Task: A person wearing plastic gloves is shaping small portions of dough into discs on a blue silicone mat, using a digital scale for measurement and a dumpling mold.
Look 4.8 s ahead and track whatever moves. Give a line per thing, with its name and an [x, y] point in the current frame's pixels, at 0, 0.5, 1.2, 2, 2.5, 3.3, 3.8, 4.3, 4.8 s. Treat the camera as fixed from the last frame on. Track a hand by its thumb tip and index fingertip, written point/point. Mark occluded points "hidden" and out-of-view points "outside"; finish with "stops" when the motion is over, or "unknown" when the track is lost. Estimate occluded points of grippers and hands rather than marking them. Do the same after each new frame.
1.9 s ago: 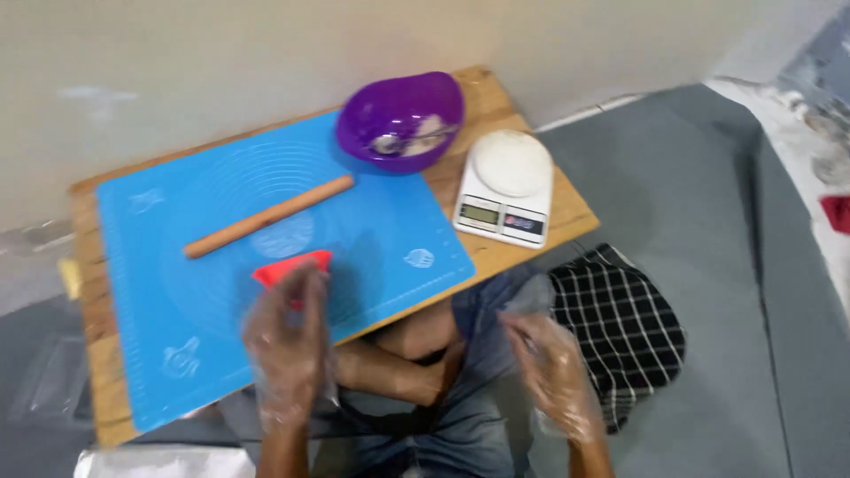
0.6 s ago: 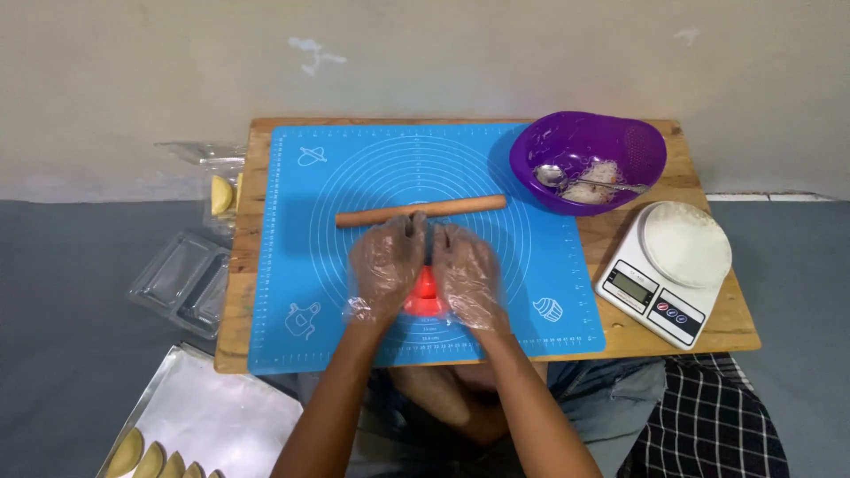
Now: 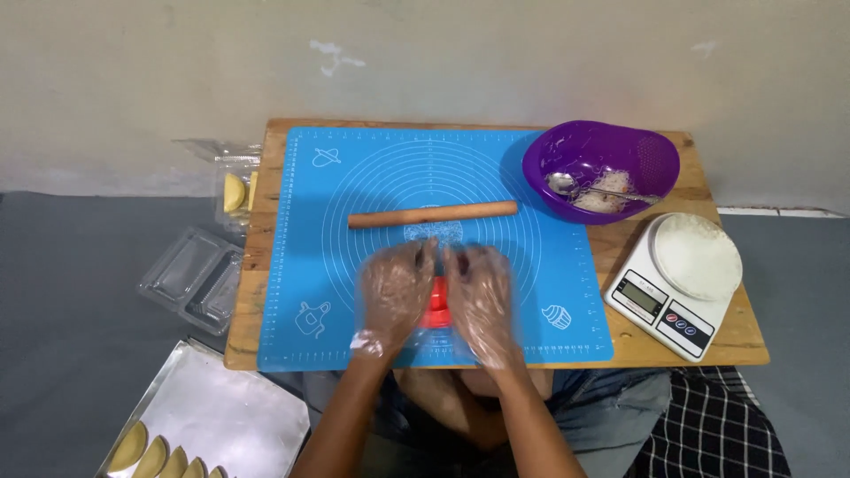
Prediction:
red dumpling mold: [436, 300] [429, 312] [456, 337] [439, 298] [434, 299] [414, 267] [419, 263] [407, 274] [406, 273]
half-moon dumpling: hidden hidden [452, 329] [440, 310] [434, 301] [406, 284] [412, 301] [288, 331] [191, 447]
left hand: [438, 246]/[428, 272] [432, 342]/[406, 287] [454, 356]/[449, 300] [446, 322]/[441, 305] [421, 275]/[420, 249] [408, 292]/[391, 278] [423, 313]/[406, 286] [297, 352]/[298, 318] [205, 450]/[199, 448]
right hand: [442, 253]/[448, 268] [442, 321]/[452, 308] [478, 359]/[480, 318] [454, 329]/[464, 308] [445, 330]/[456, 314] [431, 309]/[446, 285] [439, 298]/[455, 277] [429, 294]/[448, 274] [431, 295]/[448, 280]

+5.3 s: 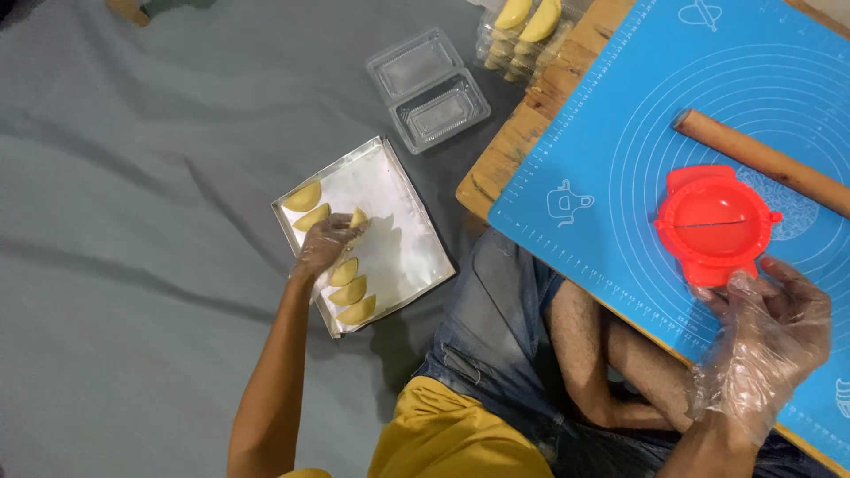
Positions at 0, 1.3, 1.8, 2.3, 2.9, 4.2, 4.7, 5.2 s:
half-moon dumpling: [357, 219] [340, 171] [345, 179] [388, 271] [398, 289] [398, 295] [401, 294] [392, 298]
left hand: [365, 224]/[354, 220] [333, 168]/[335, 165] [346, 186]/[339, 173] [383, 275]/[385, 265] [395, 296]/[391, 284] [404, 290]/[398, 285] [405, 296]/[406, 290] [397, 294]/[398, 289]

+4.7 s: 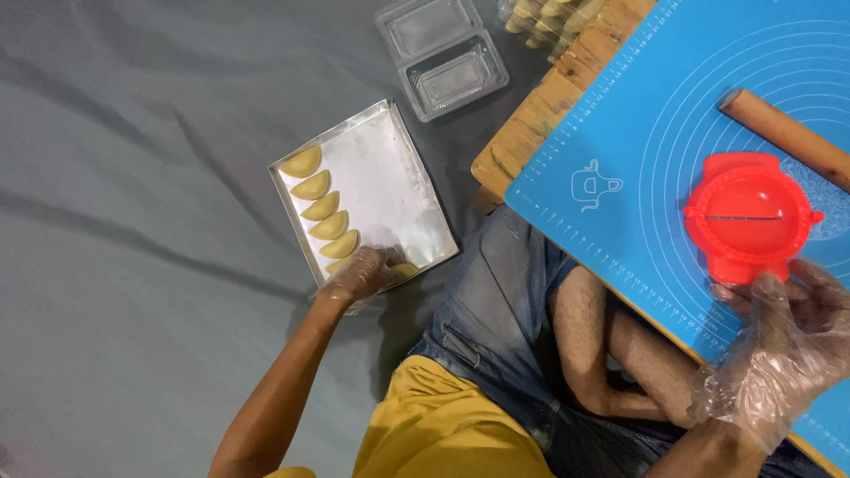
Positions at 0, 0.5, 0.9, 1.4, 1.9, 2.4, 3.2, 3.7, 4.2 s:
left hand: [405, 274]/[407, 268] [398, 272]/[398, 266] [398, 270]/[401, 266] [379, 254]/[388, 253] [407, 276]/[399, 272] [401, 277]/[407, 271] [401, 276]/[406, 269] [387, 253]/[391, 247] [388, 259]/[388, 255]

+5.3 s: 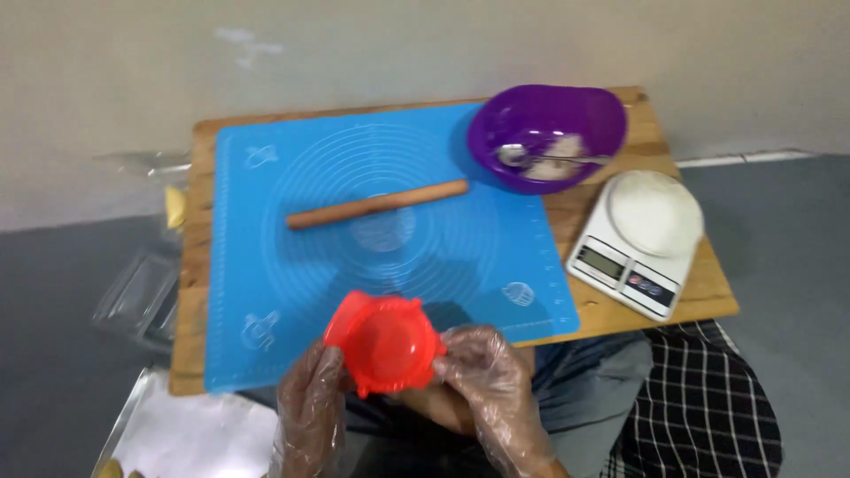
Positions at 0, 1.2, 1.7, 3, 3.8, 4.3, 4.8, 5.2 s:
red dumpling mold: [385, 344] [407, 291] stops
left hand: [333, 353]/[344, 363] [412, 258]/[411, 278] [684, 445]/[633, 437] [585, 437]/[592, 425] [634, 422]/[616, 359] [649, 413]/[638, 406] [675, 431]/[691, 411] [658, 457]/[674, 429]
right hand: [436, 359]/[448, 346] [595, 463]/[592, 466] outside [602, 295]/[652, 252] [687, 302]/[741, 280] [727, 319]/[794, 321] [749, 331]/[763, 312] [739, 335]/[772, 309]

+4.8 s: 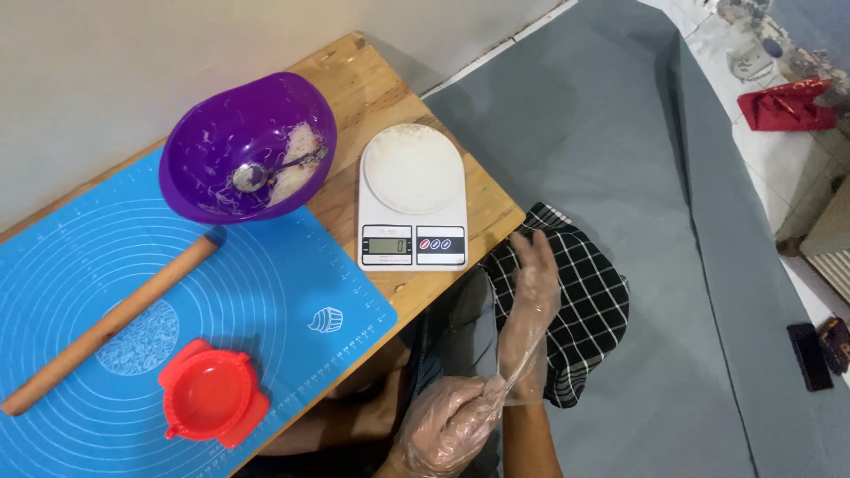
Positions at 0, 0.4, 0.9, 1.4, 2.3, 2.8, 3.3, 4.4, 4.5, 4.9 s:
left hand: [496, 401]/[497, 381] [500, 423]/[497, 397] [486, 390]/[490, 350] [493, 396]/[488, 389] [499, 385]/[499, 393] [529, 369]/[521, 324] [549, 265]/[603, 313] [618, 312]/[539, 197] [611, 312]/[531, 189] [586, 361]/[526, 194]
right hand: [523, 271]/[541, 233] [520, 276]/[541, 232] [626, 326]/[600, 243] [648, 348]/[620, 247] [605, 366]/[590, 275] [556, 361]/[551, 363] [481, 395]/[524, 397] [501, 419]/[524, 421] [503, 420]/[535, 419] [555, 376]/[553, 378]

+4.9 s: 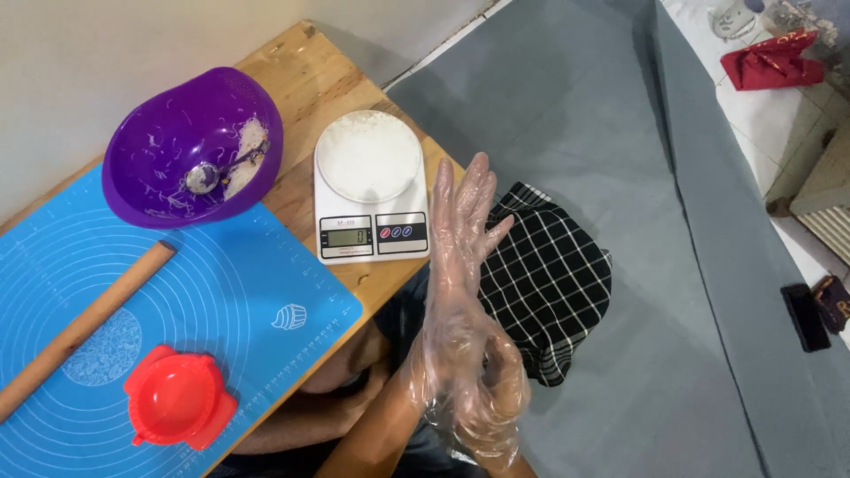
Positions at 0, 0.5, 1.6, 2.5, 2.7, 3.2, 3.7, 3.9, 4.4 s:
black checkered cloth: [546, 278] [546, 278] [538, 275] [547, 240] [552, 229] [554, 231] [556, 226] [550, 226] [542, 229]
left hand: [483, 335]/[444, 168] [442, 312]/[463, 182] [544, 368]/[512, 381] [489, 245]/[496, 243] [498, 203]/[487, 207] [496, 230]/[500, 218] [504, 230]/[511, 226] [503, 233]/[510, 227] [518, 260]/[525, 257]
right hand: [476, 353]/[493, 356] [496, 370]/[486, 363] [540, 374]/[537, 375] [572, 259]/[590, 272] [559, 244]/[575, 240] [504, 282]/[505, 273] [517, 283]/[513, 266] [509, 284]/[509, 265] [508, 280]/[509, 275]

